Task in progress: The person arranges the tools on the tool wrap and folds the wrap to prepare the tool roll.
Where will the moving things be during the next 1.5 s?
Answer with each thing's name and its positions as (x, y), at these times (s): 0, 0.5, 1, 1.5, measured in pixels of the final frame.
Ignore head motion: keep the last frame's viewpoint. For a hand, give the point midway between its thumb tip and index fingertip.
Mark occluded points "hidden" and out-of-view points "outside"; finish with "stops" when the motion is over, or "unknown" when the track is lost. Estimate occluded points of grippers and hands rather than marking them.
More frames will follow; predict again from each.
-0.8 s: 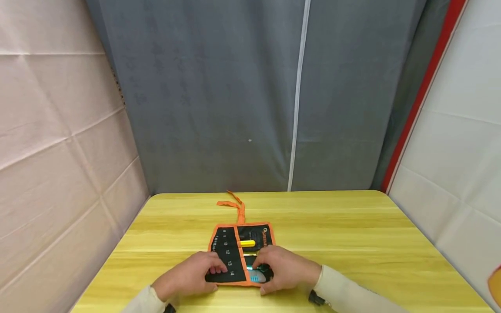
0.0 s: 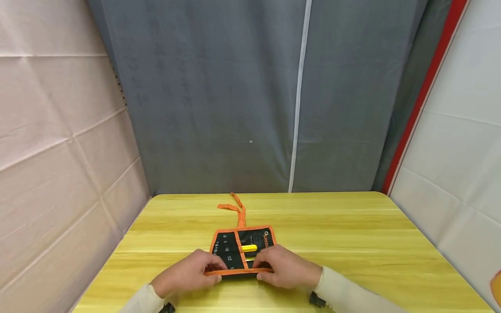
left hand: (224, 279) (223, 269) (223, 273) (223, 276)
right hand: (253, 278) (251, 266) stops

